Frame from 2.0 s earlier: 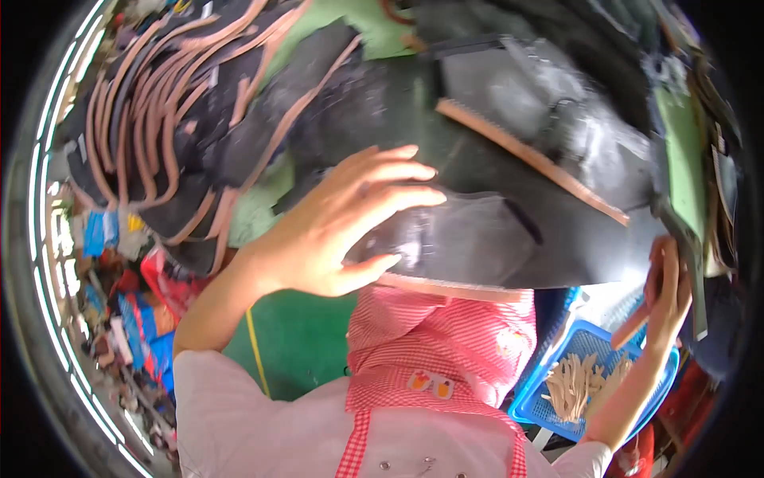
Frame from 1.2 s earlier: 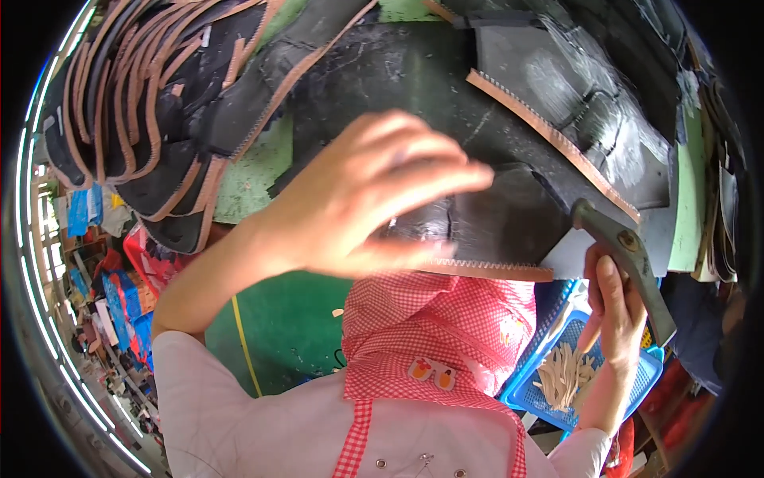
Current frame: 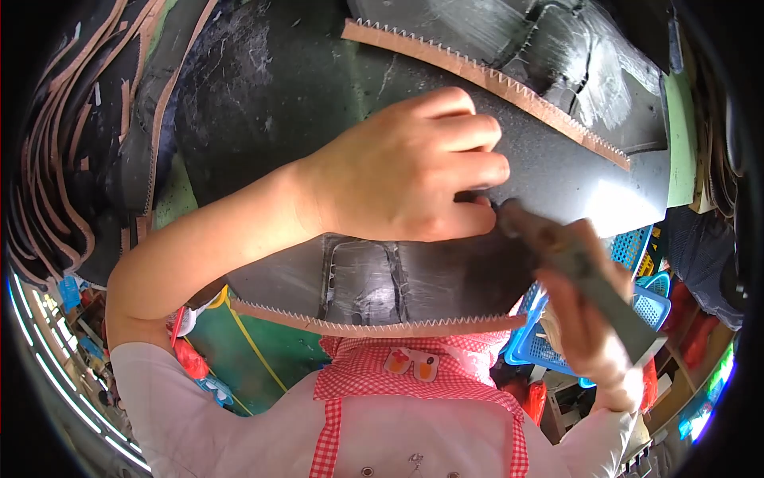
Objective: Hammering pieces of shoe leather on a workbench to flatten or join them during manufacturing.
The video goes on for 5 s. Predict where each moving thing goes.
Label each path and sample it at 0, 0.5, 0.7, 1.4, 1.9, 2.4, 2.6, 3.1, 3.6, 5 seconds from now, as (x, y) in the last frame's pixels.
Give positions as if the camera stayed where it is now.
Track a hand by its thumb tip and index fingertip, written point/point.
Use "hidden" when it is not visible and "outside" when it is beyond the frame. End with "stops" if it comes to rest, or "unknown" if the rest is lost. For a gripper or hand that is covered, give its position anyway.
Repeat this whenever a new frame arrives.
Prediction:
hammer with wooden handle: (573, 269) (555, 266) (545, 273) (544, 265) (546, 257) (517, 263) (484, 295) (471, 299) (485, 272) (517, 282)
black leather shoe piece with tan trim: (370, 275) (373, 280) (369, 293) (372, 287) (369, 294) (359, 298) (351, 298) (354, 301) (347, 304) (430, 303)
left hand: (470, 212)/(466, 206) (446, 220)/(454, 210) (447, 227)/(454, 216) (425, 238)/(436, 220) (409, 246)/(410, 240) (393, 246)/(393, 239) (383, 247)/(382, 232) (366, 238)/(374, 226) (355, 255)/(358, 244) (415, 241)/(422, 231)
right hand: (539, 272)/(550, 246) (525, 266)/(531, 243) (522, 267)/(525, 246) (517, 265)/(517, 251) (512, 265)/(518, 250) (484, 290)/(485, 260) (467, 300)/(466, 267) (457, 286)/(454, 271) (442, 276)/(437, 258) (501, 277)/(500, 263)

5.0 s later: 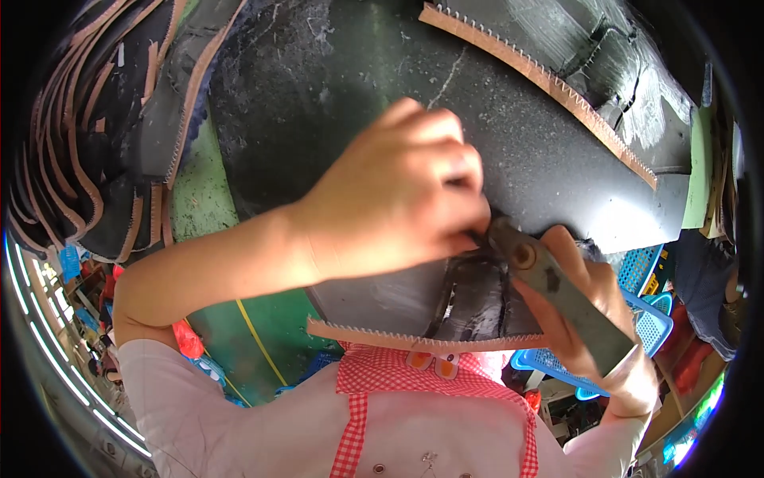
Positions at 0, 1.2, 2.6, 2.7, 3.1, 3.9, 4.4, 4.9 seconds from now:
hammer with wooden handle: (549, 281) (504, 293) (448, 305) (450, 289) (432, 291) (458, 277) (424, 262) (685, 193)
black leather shoe piece with tan trim: (466, 296) (440, 303) (373, 302) (370, 300) (362, 301) (367, 297) (362, 298) (368, 343)
left hand: (454, 233)/(464, 224) (403, 247)/(412, 225) (345, 255)/(355, 244) (347, 256)/(353, 245) (338, 249)/(340, 232) (344, 261)/(344, 252) (342, 262)/(328, 233) (192, 228)/(174, 209)
right hand: (534, 275)/(535, 261) (489, 290)/(486, 271) (439, 304)/(416, 272) (434, 305)/(413, 272) (410, 288)/(408, 257) (417, 283)/(414, 269) (398, 269)/(382, 253) (664, 148)/(656, 160)

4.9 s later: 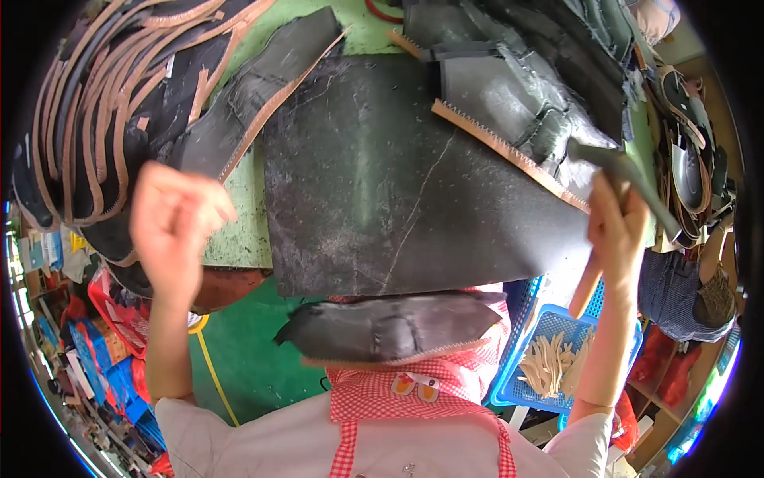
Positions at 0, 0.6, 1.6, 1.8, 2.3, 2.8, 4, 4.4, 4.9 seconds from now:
hammer with wooden handle: (615, 203) (623, 199) (578, 99) (593, 96) (582, 70) (530, 31) (606, 168) (569, 156) (563, 174)
black leather shoe piece with tan trim: (392, 329) (401, 310) (196, 129) stops
black leather shoe piece with tan trim: (531, 125) (531, 125) (523, 125) (551, 143) (544, 168) (584, 198) (422, 223) stops
black leather shoe piece with tan trim: hidden hidden hidden (443, 53) (443, 53) (443, 53) (517, 105) (489, 75) (489, 75)
left hand: (253, 222)/(238, 204) (386, 329)/(382, 287) (483, 62)/(461, 30) (518, 127)/(509, 110) (504, 169)/(496, 158) (537, 255)/(523, 256) (525, 74)/(522, 71) (447, 107)/(448, 114) (317, 208)/(346, 208)
right hand: (593, 177)/(590, 188) (614, 166)/(614, 161) (551, 79)/(541, 67) (562, 75)/(547, 67) (537, 72)/(556, 63) (512, 58)/(527, 46) (581, 160)/(577, 148) (554, 154)/(565, 124) (474, 216)/(486, 179)

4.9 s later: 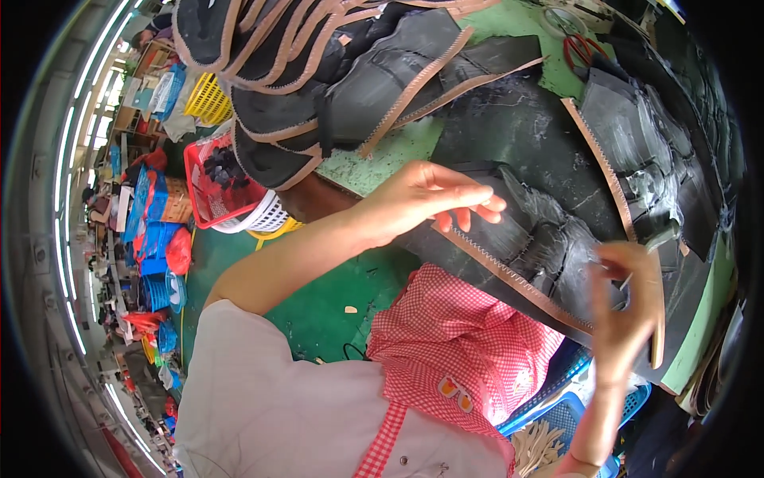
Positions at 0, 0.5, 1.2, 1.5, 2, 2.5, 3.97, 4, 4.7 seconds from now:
hammer with wooden handle: (658, 275) (658, 275) (658, 275) (658, 275) (696, 321) (605, 374) (618, 337) (623, 334) (604, 345)
black leather shoe piece with tan trim: (535, 245) (535, 245) (535, 245) (535, 245) (517, 308) (507, 307) (505, 321) (505, 320) (495, 315)
left hand: (483, 193)/(498, 208) (430, 240)/(443, 247) (458, 193)/(463, 190) (588, 232)/(598, 225) (587, 311)/(593, 302) (581, 298)/(592, 295) (555, 307)/(573, 306) (556, 306)/(572, 306) (546, 296)/(556, 292)
right hand: (585, 270)/(609, 245) (430, 256)/(437, 237) (352, 304)/(344, 289) (542, 333)/(546, 321) (680, 330)/(675, 317) (577, 378)/(586, 368) (602, 341)/(615, 332) (601, 340)/(613, 330) (574, 345)/(580, 338)

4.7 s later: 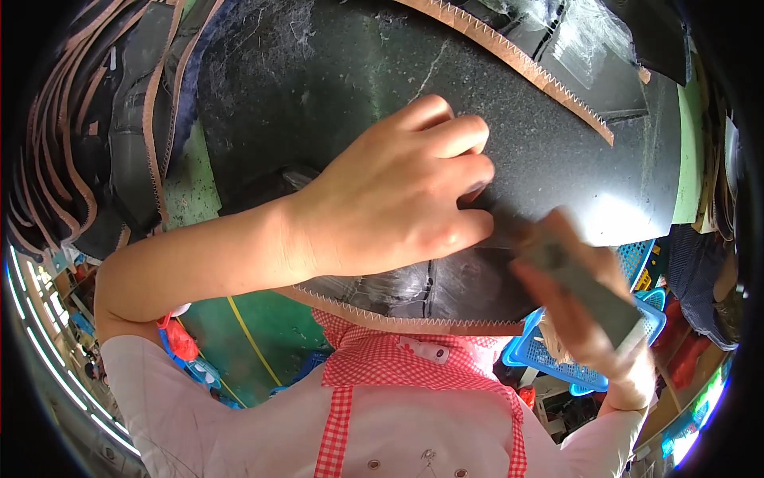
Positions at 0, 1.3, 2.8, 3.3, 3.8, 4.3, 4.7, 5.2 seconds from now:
hammer with wooden handle: (567, 275) (602, 268) (595, 261) (538, 310) (556, 287) (522, 279) (516, 297) (639, 265)
black leather shoe piece with tan trim: (400, 281) (472, 278) (473, 292) (462, 297) (461, 292) (446, 296) (443, 296) (541, 258)
left hand: (451, 226)/(459, 218) (484, 221)/(507, 217) (471, 252)/(483, 245) (459, 246)/(462, 242) (438, 244)/(448, 239) (427, 259)/(439, 251) (415, 261)/(419, 254) (503, 210)/(504, 206)
right hand: (526, 270)/(530, 255) (559, 275)/(564, 252) (556, 270)/(566, 255) (531, 285)/(535, 274) (518, 281)/(518, 263) (518, 298)/(518, 279) (502, 279)/(507, 272) (605, 251)/(617, 220)

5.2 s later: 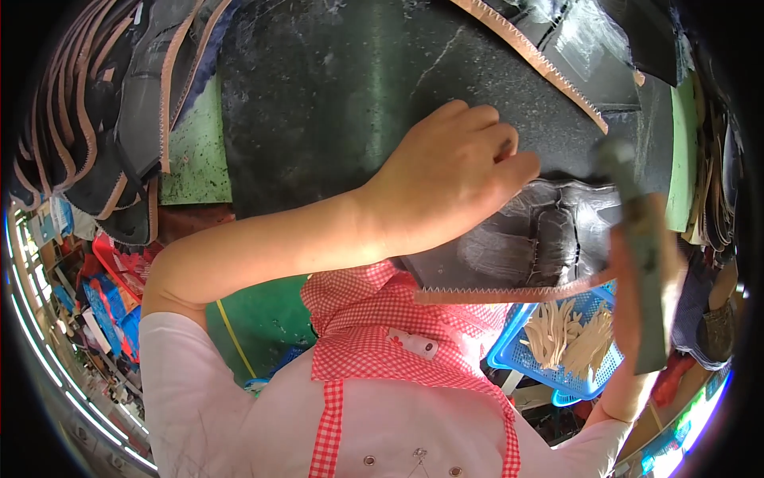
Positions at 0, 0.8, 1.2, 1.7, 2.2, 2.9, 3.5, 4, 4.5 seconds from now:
hammer with wooden handle: (639, 245) (586, 204) (549, 238) (545, 235) (551, 231) (531, 229) (539, 236) (504, 255) (570, 190)
black leather shoe piece with tan trim: (543, 239) (529, 244) (508, 250) (507, 250) (501, 247) (492, 249) (498, 253) (480, 268) (490, 251)
left hand: (509, 188)/(511, 181) (460, 200)/(469, 187) (440, 197)/(450, 186) (426, 204)/(439, 189) (415, 197)/(422, 179) (419, 208)/(427, 185) (421, 218)/(423, 205) (423, 226)/(433, 208) (447, 239)/(441, 204)
right hand: (606, 233)/(616, 208) (543, 229)/(551, 202) (519, 245)/(515, 213) (502, 242)/(504, 208) (502, 242)/(506, 190) (493, 240)/(498, 204) (497, 234)/(505, 216) (493, 233)/(494, 223) (538, 198)/(535, 177)

